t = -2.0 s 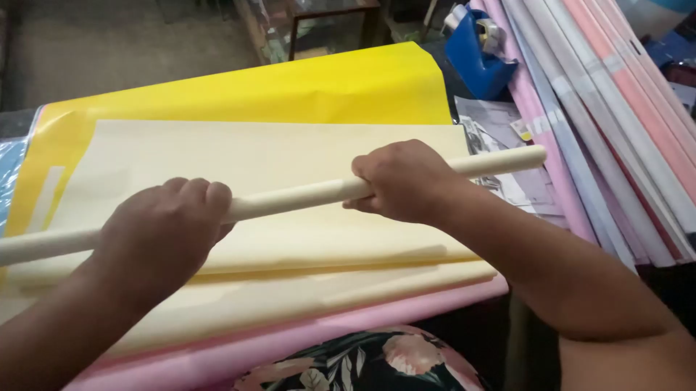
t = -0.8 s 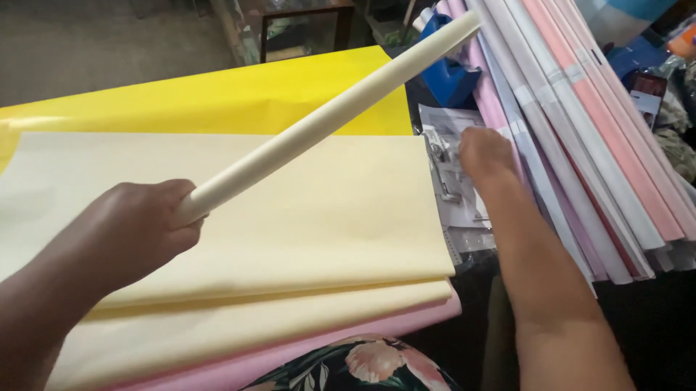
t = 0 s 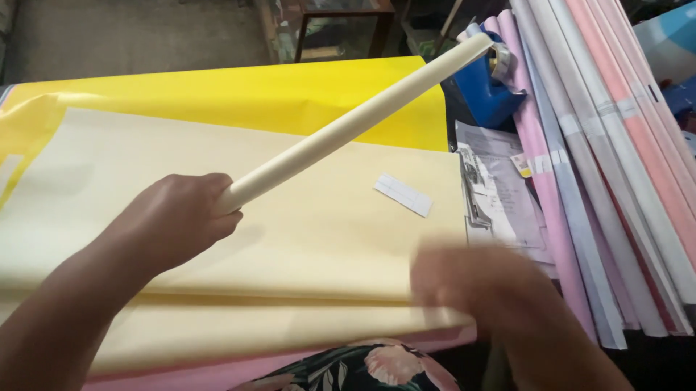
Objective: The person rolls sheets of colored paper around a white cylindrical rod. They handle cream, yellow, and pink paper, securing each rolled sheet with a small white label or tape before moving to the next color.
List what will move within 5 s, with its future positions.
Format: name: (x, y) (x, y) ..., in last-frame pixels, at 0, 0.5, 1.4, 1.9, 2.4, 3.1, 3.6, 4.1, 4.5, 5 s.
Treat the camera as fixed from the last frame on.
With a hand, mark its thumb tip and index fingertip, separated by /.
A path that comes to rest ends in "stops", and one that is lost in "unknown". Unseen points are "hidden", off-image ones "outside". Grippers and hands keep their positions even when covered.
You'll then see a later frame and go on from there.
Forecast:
cream paper roll: (245, 189) (251, 189) (293, 184) (314, 200) (324, 196) (344, 185) (298, 160) (292, 174) (291, 189) (284, 196)
small white paper strip: (403, 195) (401, 195) (391, 216) (344, 229) (330, 204) (344, 185) (298, 160) (291, 175) (290, 189) (284, 196)
left hand: (232, 217)/(213, 220) (230, 213)/(216, 217) (275, 211)/(265, 186) (296, 217)/(331, 172) (318, 230)/(316, 201) (338, 183)/(333, 199) (299, 173)/(295, 178) (283, 191)/(282, 203) (282, 206)/(281, 216) (282, 209)/(277, 224)
right hand: (445, 288)/(429, 293) (402, 212)/(410, 195) (391, 210)/(395, 215) (334, 196)/(344, 212) (338, 209)/(341, 206) (341, 196)/(348, 176) (500, 88)/(505, 86) (456, 121)/(449, 122) (438, 112)/(445, 106) (441, 107)/(449, 101)

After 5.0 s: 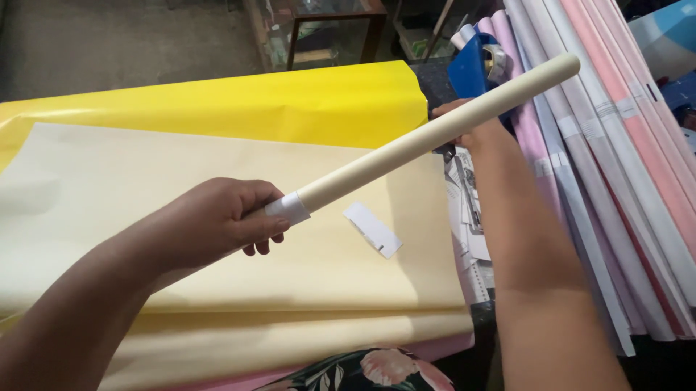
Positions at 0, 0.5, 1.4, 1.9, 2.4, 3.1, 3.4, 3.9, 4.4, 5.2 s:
cream paper roll: (289, 209) (288, 210) (289, 205) (289, 200) (304, 183) (315, 180) (323, 185) (342, 222) (358, 218) (508, 191)
small white paper strip: (289, 210) (288, 211) (289, 206) (289, 201) (304, 184) (315, 180) (323, 185) (341, 223) (351, 219) (520, 149)
left hand: (287, 222)/(282, 237) (280, 225)/(280, 240) (281, 223)/(280, 235) (279, 215)/(281, 227) (298, 201)/(296, 206) (310, 198)/(307, 202) (318, 204)/(314, 213) (316, 234)/(338, 257) (351, 235)/(337, 245) (478, 207)/(466, 111)
right hand: (440, 109)/(448, 103) (440, 108)/(448, 104) (436, 116)/(443, 114) (442, 117)/(448, 117) (323, 214)/(320, 204) (331, 192)/(361, 182) (334, 197)/(366, 185) (351, 197)/(359, 190) (353, 219)/(354, 205) (518, 179)/(544, 128)

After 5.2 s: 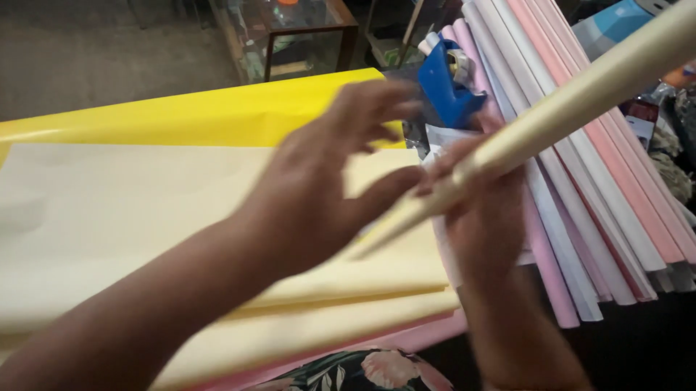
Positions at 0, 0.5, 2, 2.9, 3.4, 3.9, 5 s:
cream paper roll: (468, 176) (534, 117) (507, 123) stops
small white paper strip: (477, 143) (534, 117) (507, 123) stops
small white paper strip: (350, 221) (350, 221) (355, 214) (413, 188) (458, 183) (455, 198) (449, 199)
left hand: (426, 179)/(410, 98) (252, 258)/(255, 218) (253, 351)/(258, 326) (250, 353)/(256, 329) (246, 357)/(253, 332) stops
right hand: (470, 161)/(489, 116) (556, 180)/(578, 167) (361, 233)/(371, 215) (425, 202)/(434, 207) (480, 172)/(477, 201) (466, 186)/(470, 190) (448, 208)/(449, 203)

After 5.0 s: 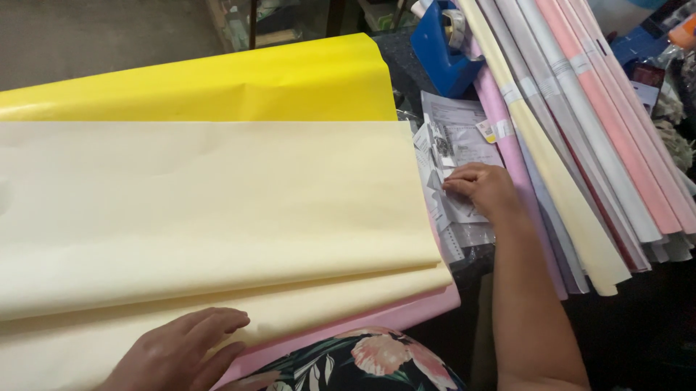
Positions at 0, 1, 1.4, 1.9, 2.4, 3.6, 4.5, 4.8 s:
cream paper sheet: (196, 202) (196, 202) (196, 202) (196, 202) (196, 202) (213, 209) (223, 224) (215, 226)
small white paper strip: (446, 178) (486, 169) (486, 159) (475, 164) (469, 174) (447, 191) stops
left hand: (240, 345)/(243, 322) (207, 338)/(210, 312) (201, 337)/(203, 313) (200, 338)/(201, 314) (197, 341)/(199, 315) (148, 309)/(164, 284) outside outside
right hand: (445, 187)/(446, 182) (498, 160)/(501, 163) (511, 144)/(508, 141) (477, 175)/(483, 151) (475, 177)/(476, 187) (333, 288)/(317, 258) (374, 267)/(354, 256) (369, 268)/(347, 247)

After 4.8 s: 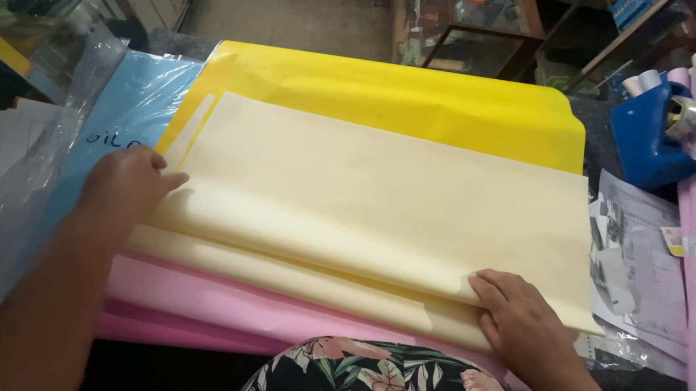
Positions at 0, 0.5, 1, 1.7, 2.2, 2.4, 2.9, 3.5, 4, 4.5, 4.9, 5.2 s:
cream paper sheet: (370, 204) (365, 203) (360, 201) (359, 205) (358, 208) (363, 209) (365, 219) (367, 225) (371, 221) (366, 210) (368, 199) (365, 197)
left hand: (185, 178)/(160, 172) (163, 205)/(161, 189) (161, 209)/(154, 190) (187, 223)/(209, 223) (209, 219)/(216, 216) (220, 215)/(236, 205) (233, 243)/(234, 232) (272, 244)/(277, 224) (273, 220)/(288, 205) (275, 220)/(277, 203) (275, 206)/(273, 191) (273, 203)/(273, 191)
right hand: (484, 310)/(472, 279) (480, 307)/(474, 277) (454, 301)/(446, 270) (442, 284)/(424, 263) (495, 285)/(478, 263) (508, 283)/(484, 268) (457, 292)/(456, 241) (464, 277)/(455, 244) (476, 271)/(473, 249) (477, 246)/(482, 219) (481, 244)/(493, 219) (473, 241)/(486, 221)

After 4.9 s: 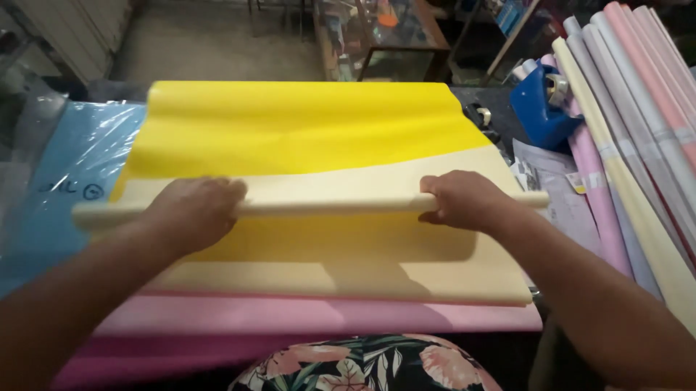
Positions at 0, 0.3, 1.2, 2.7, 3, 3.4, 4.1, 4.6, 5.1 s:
cream paper sheet: (321, 200) (317, 199) (321, 186) (312, 179) (308, 180) (310, 176) (306, 184) stops
left hand: (235, 221)/(231, 209) (233, 218)/(231, 208) (241, 202)/(246, 193) (244, 178)/(236, 183) (246, 184)/(233, 189) (244, 176)/(230, 178) (239, 197)/(232, 197) (234, 193)/(226, 201) (234, 201)/(229, 202)
right hand: (423, 217)/(428, 194) (415, 214)/(422, 195) (405, 200)/(419, 185) (401, 195)/(412, 180) (397, 186)/(407, 178) (400, 188)/(408, 175) (399, 178)/(411, 173) (397, 193)/(409, 184) (400, 181)/(410, 178)

